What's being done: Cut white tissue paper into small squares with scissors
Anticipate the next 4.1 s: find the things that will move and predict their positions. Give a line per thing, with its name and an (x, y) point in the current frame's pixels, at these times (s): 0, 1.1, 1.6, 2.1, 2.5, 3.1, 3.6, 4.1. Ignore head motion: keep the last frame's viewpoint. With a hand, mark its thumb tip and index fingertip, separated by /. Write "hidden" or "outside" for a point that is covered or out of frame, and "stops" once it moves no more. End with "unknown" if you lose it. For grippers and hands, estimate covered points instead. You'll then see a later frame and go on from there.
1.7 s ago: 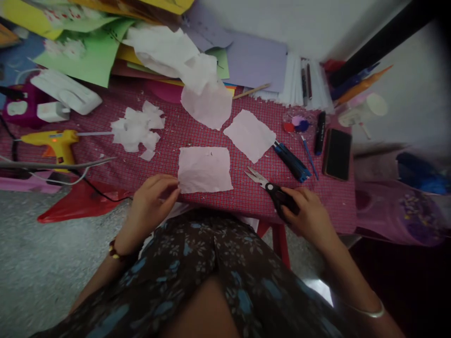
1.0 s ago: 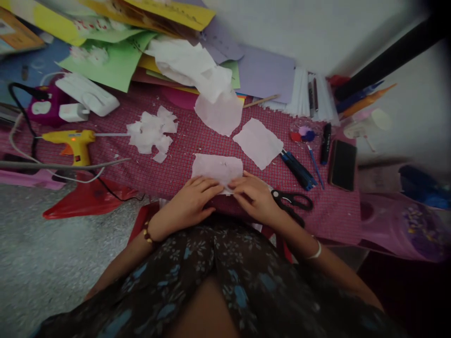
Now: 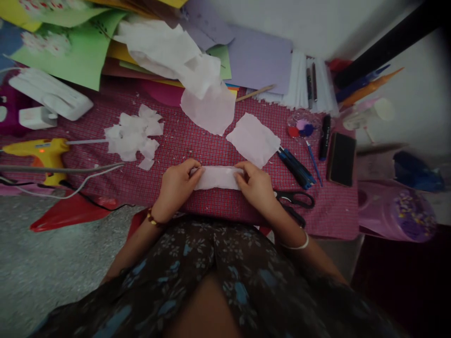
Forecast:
black-handled scissors: (280, 196) (280, 196) (280, 196) (280, 196) (280, 196) (280, 196) (276, 200) (269, 222)
white tissue paper: (218, 177) (212, 178) (221, 188) (230, 168) (218, 177) (203, 184) (198, 183) (198, 183)
left hand: (203, 170)/(201, 171) (194, 176)/(201, 153) (209, 186)/(213, 184) (204, 153)/(209, 159) (218, 181)/(211, 173) (186, 172)/(184, 168) (207, 208)/(214, 198) (203, 199)/(209, 186)
right hand: (237, 174)/(233, 170) (235, 174)/(233, 176) (232, 196)/(232, 175) (228, 175)/(229, 169) (223, 185)/(226, 181) (232, 194)/(227, 181) (289, 216)/(288, 199) (291, 238)/(275, 211)

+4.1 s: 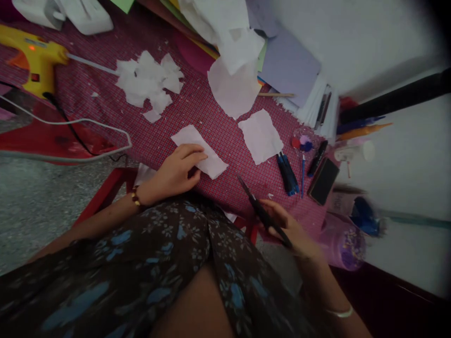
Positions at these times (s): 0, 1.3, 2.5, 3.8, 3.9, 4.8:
black-handled scissors: (256, 205) (225, 189) (217, 182) (207, 173) (204, 170) (202, 168)
left hand: (198, 171)/(208, 160) (208, 173)/(201, 172) (191, 171)/(197, 166) (177, 154)/(184, 146) stops
right hand: (267, 227)/(259, 204) (241, 214)/(234, 198) (234, 202)/(227, 194) (221, 190)/(221, 187) (217, 186)/(219, 185) (215, 185)/(215, 178)

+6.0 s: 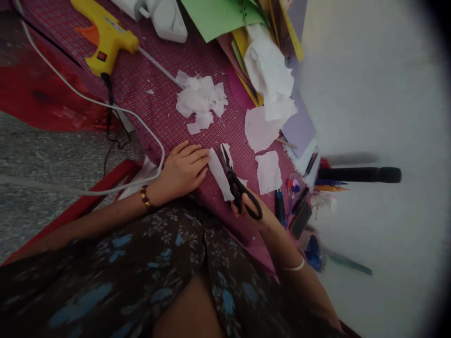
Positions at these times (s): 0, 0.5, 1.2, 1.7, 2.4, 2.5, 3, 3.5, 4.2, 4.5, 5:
black-handled scissors: (233, 178) (296, 177) (265, 178) (267, 177) (248, 181) (248, 181) (248, 181) (248, 181) (248, 181) (248, 181) (246, 178)
white tissue paper: (228, 164) (228, 164) (235, 162) (238, 163) (265, 161) (266, 163) (266, 169) (267, 169) (287, 175) (284, 174) (238, 172)
white tissue strip: hidden hidden hidden hidden hidden hidden hidden hidden (267, 152) (270, 141) (271, 129)
small white tissue piece: hidden hidden hidden hidden hidden hidden (260, 140) (252, 168) stops
left hand: (206, 169)/(214, 162) (224, 163)/(226, 160) (238, 179)/(239, 176) (246, 164)/(239, 164) (287, 168)/(278, 163) (285, 169)/(276, 164) (271, 156)/(263, 154) (272, 157)/(264, 153) (269, 159)/(264, 159) (275, 145)/(274, 138) (271, 138)/(267, 137)
right hand: (240, 195)/(230, 190) (305, 204)/(280, 183) (262, 193)/(264, 180) (263, 191)/(266, 180) (269, 177)/(274, 166) (269, 169)/(271, 161) (275, 167)/(271, 164) (269, 169)/(269, 173) (287, 170)/(287, 169) (284, 171)/(285, 169) (246, 185)/(246, 174)

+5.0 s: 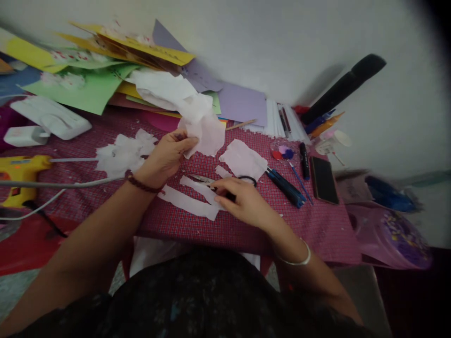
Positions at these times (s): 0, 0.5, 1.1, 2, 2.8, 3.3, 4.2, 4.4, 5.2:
black-handled scissors: (220, 188) (224, 187) (220, 169) (177, 158) (183, 168) (176, 163) (257, 156) (258, 154) (186, 168)
white tissue paper: (202, 191) (211, 194) stops
white tissue strip: (192, 134) (195, 135) (162, 133) (122, 149) (116, 149) (116, 145) hidden hidden hidden
small white tissue piece: (223, 172) (223, 172) (223, 172) hidden hidden hidden (225, 174) (228, 161) (151, 131)
left hand: (201, 141)/(194, 144) (205, 151)/(202, 149) (165, 146)/(164, 157) (127, 157)/(123, 164) (128, 155)/(116, 160) (116, 142)/(110, 158) (219, 172)/(221, 174) (226, 165)/(224, 162) (142, 135)/(130, 136)
right hand: (217, 198)/(209, 188) (244, 202)/(234, 184) (217, 196)/(210, 169) (164, 178)/(172, 165) (165, 185)/(165, 166) (168, 182)/(172, 176) (282, 180)/(250, 172) (284, 181)/(252, 171) (184, 191)/(187, 182)

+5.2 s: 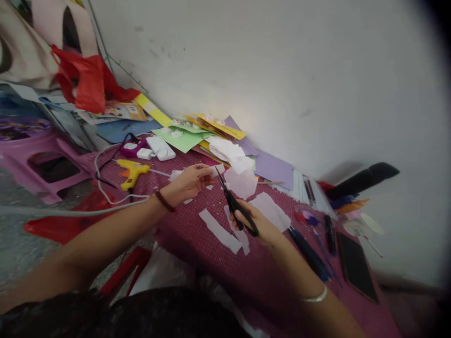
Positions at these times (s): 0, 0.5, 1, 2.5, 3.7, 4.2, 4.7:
black-handled scissors: (230, 199) (212, 190) (262, 199) (275, 208) (213, 201) (207, 193) (207, 193)
white tissue paper: (238, 231) (238, 231) (238, 231) (246, 239) (193, 171) (192, 174) (178, 180)
small white tissue piece: (218, 170) (195, 169) (201, 177) hidden hidden hidden hidden
left hand: (215, 171)/(209, 170) (197, 167)/(192, 167) (206, 179)/(205, 181) (242, 236)/(243, 236) (187, 179)/(190, 162) (187, 182)/(193, 165) (181, 182)/(176, 185)
right hand: (233, 212)/(229, 209) (213, 201)/(213, 200) (273, 216)/(259, 210) (284, 228)/(270, 221) (210, 217)/(211, 202) (207, 206)/(207, 200) (207, 205)/(207, 199)

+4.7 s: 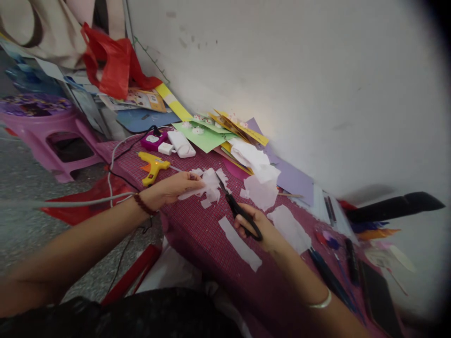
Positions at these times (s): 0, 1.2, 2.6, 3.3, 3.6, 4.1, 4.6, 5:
black-handled scissors: (232, 202) (231, 201) (229, 201) (229, 202) (226, 201) (225, 199) (227, 196) (252, 205)
white tissue paper: (203, 183) (202, 185) (205, 183) (204, 178) (202, 178) (206, 177) (207, 175) (211, 179)
left hand: (206, 186)/(200, 188) (214, 183)/(207, 185) (211, 186)/(206, 187) (203, 177)/(199, 177) (202, 180)/(198, 177) (205, 180)/(202, 178) (204, 176)/(201, 174) (205, 178)/(211, 164)
right hand: (234, 216)/(229, 207) (233, 214)/(229, 212) (230, 211)/(227, 208) (231, 215)/(225, 210) (229, 215)/(228, 216) (229, 212)/(226, 212) (234, 209)/(226, 207) (268, 222)/(250, 220)

